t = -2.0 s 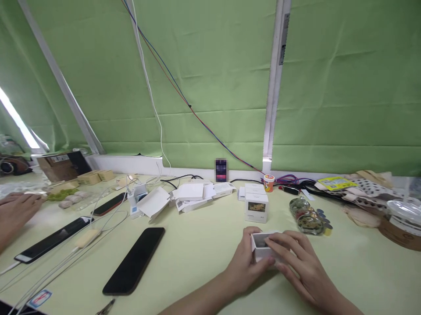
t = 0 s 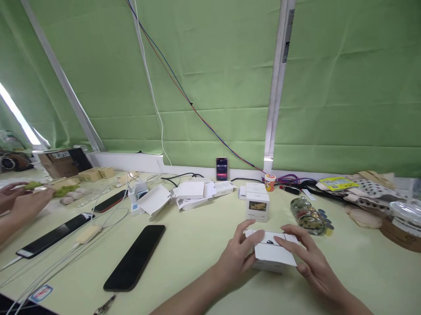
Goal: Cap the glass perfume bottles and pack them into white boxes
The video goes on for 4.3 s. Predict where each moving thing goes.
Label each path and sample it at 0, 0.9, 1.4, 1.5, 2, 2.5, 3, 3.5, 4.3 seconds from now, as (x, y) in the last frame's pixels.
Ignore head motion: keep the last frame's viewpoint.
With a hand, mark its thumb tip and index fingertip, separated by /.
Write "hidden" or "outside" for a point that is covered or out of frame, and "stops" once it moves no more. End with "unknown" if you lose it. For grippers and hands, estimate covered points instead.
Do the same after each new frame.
white box with white flower picture: (270, 251) (270, 251) (272, 251) (271, 251) (271, 251) (272, 251) (272, 251) (273, 254) (277, 260)
left hand: (253, 251)/(264, 234) (252, 247)/(265, 245) (256, 244)/(253, 225) (255, 244)/(258, 228) (253, 243)/(262, 240) (252, 245)/(259, 240) (254, 243)/(260, 241) (258, 252)/(265, 249) (273, 286)/(276, 271)
right hand: (298, 267)/(276, 240) (297, 272)/(273, 240) (297, 270)/(274, 239) (296, 269)/(274, 240) (297, 268)/(275, 239) (297, 267)/(277, 235) (315, 247)/(304, 240) (301, 262)/(285, 242) (293, 252)/(285, 252)

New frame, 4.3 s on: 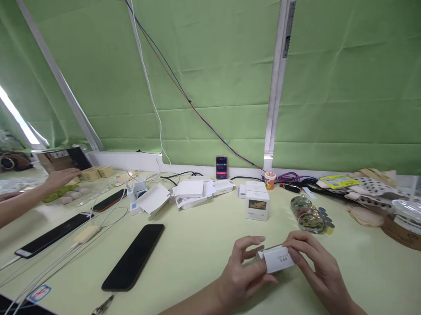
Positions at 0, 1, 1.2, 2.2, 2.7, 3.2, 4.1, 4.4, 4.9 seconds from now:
white box with white flower picture: (276, 259) (277, 261) (278, 260) (261, 243) (267, 247) (264, 246) (261, 241) stops
left hand: (273, 285)/(276, 270) (276, 289)/(274, 271) (276, 287)/(278, 268) (255, 232)/(248, 224) (258, 293)/(253, 216) (261, 281)/(254, 215) (255, 252)/(250, 215) (255, 251)/(252, 214) (254, 245)/(249, 213)
right hand: (293, 251)/(284, 251) (287, 251)/(280, 251) (286, 249)/(279, 248) (281, 253)/(268, 215) (268, 276)/(277, 216) (265, 271)/(272, 221) (273, 236)/(269, 215) stops

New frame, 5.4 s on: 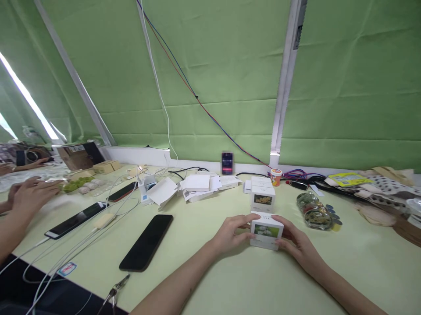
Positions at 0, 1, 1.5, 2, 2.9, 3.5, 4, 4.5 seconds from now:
white box with white flower picture: (266, 232) (262, 209) stops
white box with yellow flower picture: (228, 181) (228, 181) (228, 181) (228, 181) (228, 181) (230, 180) (229, 164) (232, 196)
folded white cardboard insert: (197, 182) (197, 182) (197, 182) (197, 183) (222, 207) (225, 200) (225, 200) hidden
left hand: (256, 236)/(260, 218) (252, 212)/(249, 192) (216, 191)/(211, 182) (206, 186)/(186, 177) (216, 220)/(224, 201) (233, 184)/(231, 175) (230, 169)/(228, 167) (221, 190)/(220, 184)
right hand: (277, 236)/(271, 219) (273, 213)/(270, 196) (278, 225)/(277, 208) (269, 230)/(261, 219) (272, 229)/(264, 219) (271, 235)/(255, 230) (270, 234)/(255, 229) (269, 229)/(261, 222)

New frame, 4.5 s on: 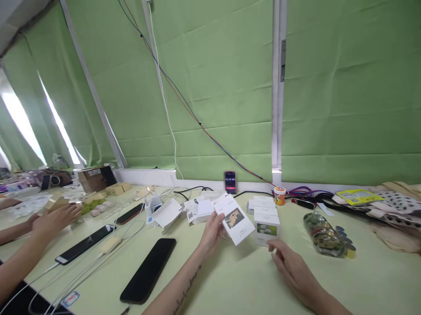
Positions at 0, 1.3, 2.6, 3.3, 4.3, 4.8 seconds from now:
white box with yellow flower picture: (234, 219) (272, 271) (256, 283) (262, 260) (263, 249) (261, 247)
left hand: (225, 212)/(224, 205) (226, 223)/(222, 216) (238, 263)/(257, 250) (256, 261)/(259, 252) (252, 265)/(256, 276) (246, 254)/(255, 248)
right hand: (276, 256)/(267, 247) (277, 249)/(277, 257) outside/(247, 268) (282, 272)/(266, 243) (280, 263)/(273, 238) (284, 265)/(274, 235)

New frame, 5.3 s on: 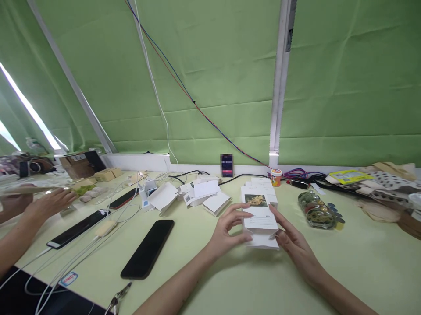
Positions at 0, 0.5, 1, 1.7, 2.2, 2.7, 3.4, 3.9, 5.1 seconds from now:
left hand: (252, 238)/(253, 218) (250, 238)/(255, 215) (250, 239)/(252, 216) (244, 239)/(253, 229) (244, 239)/(250, 238) (249, 237)/(248, 217) (253, 235)/(255, 212) (251, 228)/(252, 210) (253, 237)/(258, 222)
right hand: (279, 230)/(269, 207) (278, 235)/(276, 205) (283, 231)/(278, 210) (289, 234)/(280, 232) (289, 235)/(279, 232) (287, 230)/(282, 230) (279, 229)/(281, 231) (279, 241)/(272, 217) (280, 227)/(272, 208)

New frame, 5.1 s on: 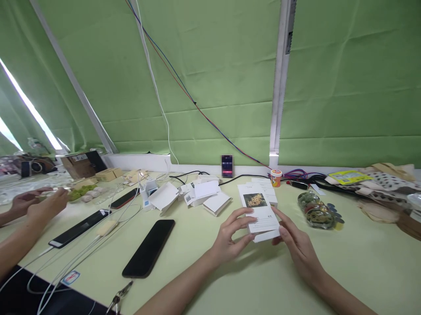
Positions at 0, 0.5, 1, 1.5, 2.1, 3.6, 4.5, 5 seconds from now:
left hand: (253, 236)/(258, 221) (252, 234)/(256, 217) (253, 237)/(260, 221) (252, 236)/(258, 219) (251, 237)/(257, 220) (252, 234)/(258, 222) (258, 241)/(262, 228) (257, 240)/(244, 203)
right hand: (280, 227)/(272, 208) (281, 231)/(273, 207) (280, 226)/(273, 208) (279, 227)/(272, 207) (278, 227)/(272, 208) (276, 229)/(271, 208) (273, 236)/(269, 212) (278, 234)/(271, 216)

